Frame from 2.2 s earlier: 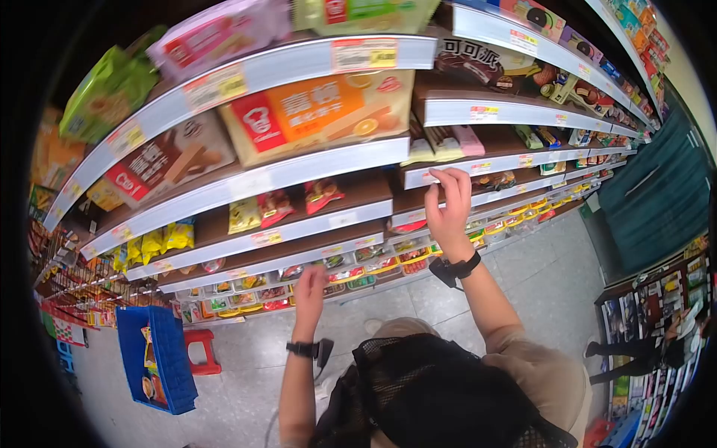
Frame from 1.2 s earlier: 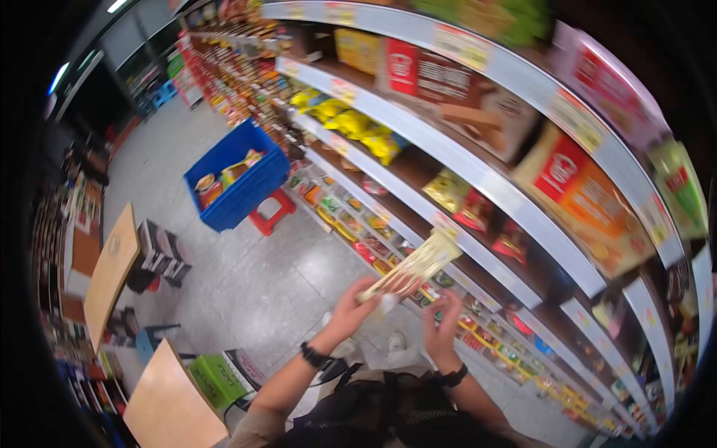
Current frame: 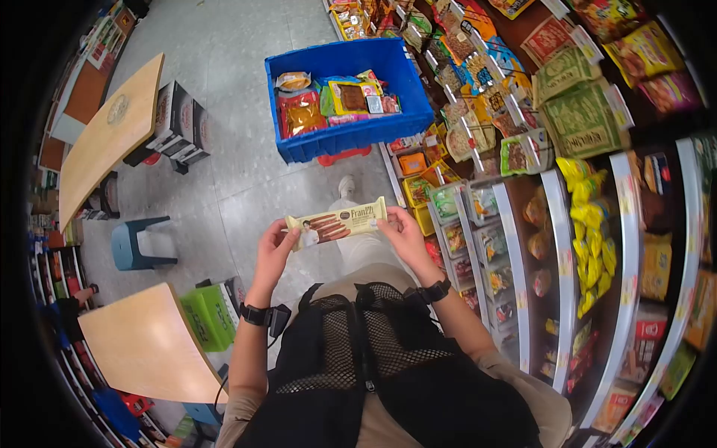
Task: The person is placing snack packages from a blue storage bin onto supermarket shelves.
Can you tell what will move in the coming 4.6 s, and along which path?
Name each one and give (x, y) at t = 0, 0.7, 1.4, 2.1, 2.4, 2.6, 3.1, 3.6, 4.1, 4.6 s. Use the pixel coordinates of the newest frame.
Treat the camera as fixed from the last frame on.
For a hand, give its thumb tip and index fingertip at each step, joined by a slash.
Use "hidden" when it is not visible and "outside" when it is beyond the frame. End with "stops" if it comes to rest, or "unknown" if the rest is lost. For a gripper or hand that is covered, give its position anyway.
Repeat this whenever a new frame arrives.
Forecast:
cream Franzzi cookie pack: (336, 223) (378, 112) (381, 103) (385, 109) stops
left hand: (297, 231)/(298, 225) (360, 91)/(359, 94) (265, 81)/(265, 77) (164, 125)/(169, 128) (177, 129)/(179, 133) (194, 84)/(196, 89) (215, 16)/(217, 20) (216, 24)/(216, 29) outside outside
right hand: (381, 222)/(380, 212) (395, 92)/(406, 90) (352, 82)/(355, 86) (270, 103)/(278, 107) (279, 37)/(285, 36) (288, 33)/(292, 32) (289, 47)/(296, 52) (297, 37)/(305, 44) outside outside

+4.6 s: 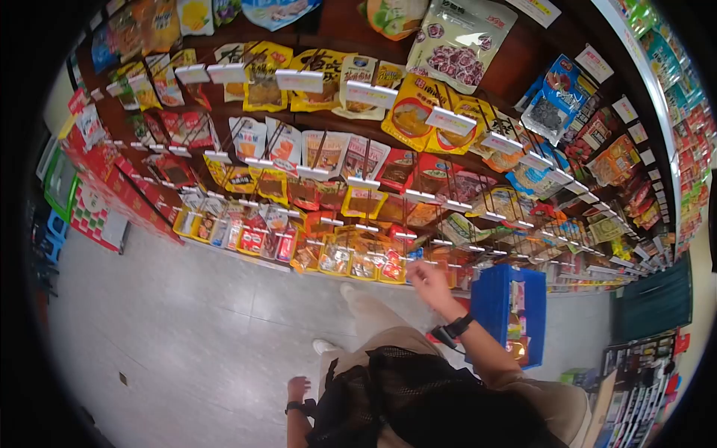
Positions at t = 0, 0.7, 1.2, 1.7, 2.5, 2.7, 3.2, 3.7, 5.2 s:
yellow chicken leg pouch: (413, 113) (413, 113) (399, 126) (406, 190) (421, 301) (448, 328) (469, 391) (501, 402) (506, 297)
left hand: (301, 378)/(304, 378) (399, 121)/(393, 109) (398, 124)/(391, 117) (398, 196)/(390, 186) (469, 340)/(458, 328) (499, 363)/(491, 353) (516, 420)/(511, 415) (537, 427)/(534, 422) (508, 429)/(507, 432)
right hand: (413, 275)/(410, 269) (426, 157)/(436, 138) (425, 150)/(437, 137) (428, 212)/(433, 197) (486, 319)/(479, 315) (502, 342)/(496, 341) (525, 401)/(519, 400) (549, 412)/(545, 410) (549, 343)/(547, 346)

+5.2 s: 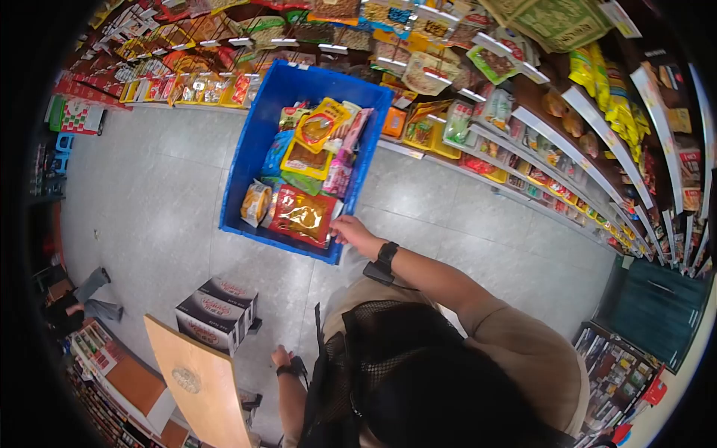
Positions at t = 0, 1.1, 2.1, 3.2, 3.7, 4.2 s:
left hand: (280, 344)/(283, 347) (423, 291)/(424, 291) (508, 122)/(499, 121) (384, 171)/(367, 177) (384, 304)/(388, 307) (411, 242)/(412, 239)
right hand: (333, 223)/(331, 227) (532, 209)/(528, 206) (506, 138)/(502, 128) (442, 156)/(434, 146) (523, 214)/(524, 213) (482, 204)/(479, 207)

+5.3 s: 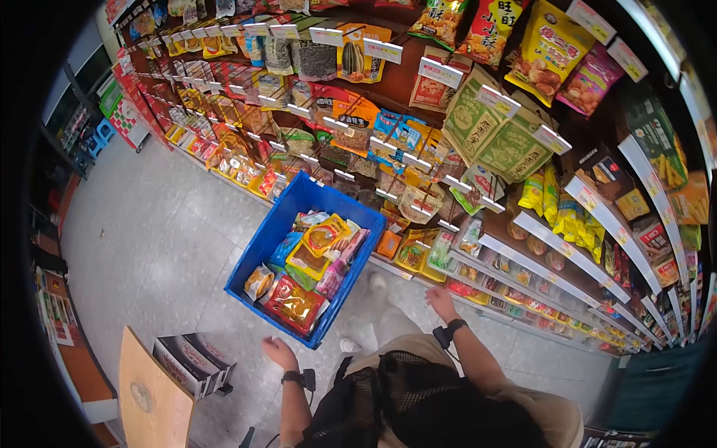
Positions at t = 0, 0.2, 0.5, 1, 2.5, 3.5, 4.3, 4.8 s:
blue peanut bag: (393, 134) (393, 134) (393, 134) (393, 138) (339, 274) (322, 276) stops
left hand: (276, 340)/(270, 338) (298, 277)/(296, 275) (361, 181)/(358, 174) (390, 149)/(376, 134) (329, 290)/(328, 298) (351, 369)/(352, 367) outside (495, 415)/(493, 411)
right hand: (429, 293)/(426, 293) (417, 241)/(417, 240) (406, 174)/(414, 165) (402, 166)/(404, 164) (351, 272)/(352, 277) (477, 327)/(479, 326) (495, 343)/(496, 341) (549, 365)/(548, 367)

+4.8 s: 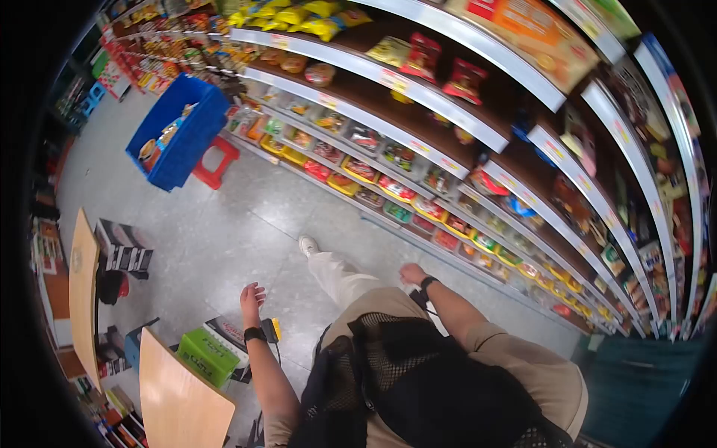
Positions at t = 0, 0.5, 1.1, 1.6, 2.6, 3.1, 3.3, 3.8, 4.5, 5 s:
green and white biscuit pack: (613, 260) (613, 260) (613, 260) (612, 264) (435, 335) (370, 336) (321, 310) (219, 249) (160, 194) (162, 153)
left hand: (253, 289)/(258, 286) (353, 406)/(348, 403) (526, 280)/(526, 281) (610, 267)/(609, 257) (430, 353)/(412, 352) (358, 355)/(350, 347) (305, 327)/(299, 321) (203, 265)/(200, 266) (136, 195)/(137, 200) (137, 153)/(139, 160)
right hand: (402, 275)/(403, 279) (476, 288)/(475, 290) (577, 309)/(576, 310) (618, 278)/(622, 274) (475, 323)/(471, 308) (392, 332)/(383, 317) (334, 300)/(333, 290) (211, 225)/(211, 214) (140, 172)/(148, 166) (144, 132)/(150, 124)

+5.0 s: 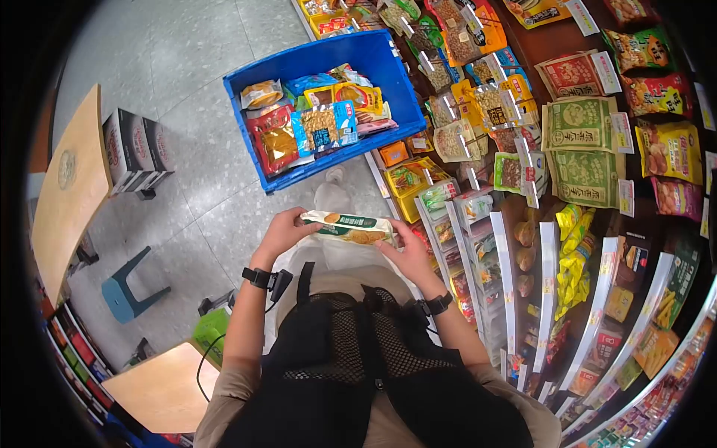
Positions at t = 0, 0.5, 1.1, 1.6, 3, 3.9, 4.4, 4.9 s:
green and white biscuit pack: (348, 227) (352, 142) (366, 124) (366, 124) hidden hidden hidden hidden
left hand: (320, 227)/(309, 223) (338, 135)/(332, 139) (315, 129)/(320, 132) (146, 237)/(146, 236) (144, 44)/(143, 47) outside outside unknown
right hand: (380, 244)/(386, 221) (390, 118)/(396, 112) (379, 125)/(385, 121) (229, 116)/(234, 111) (260, 8)/(259, 13) outside outside unknown

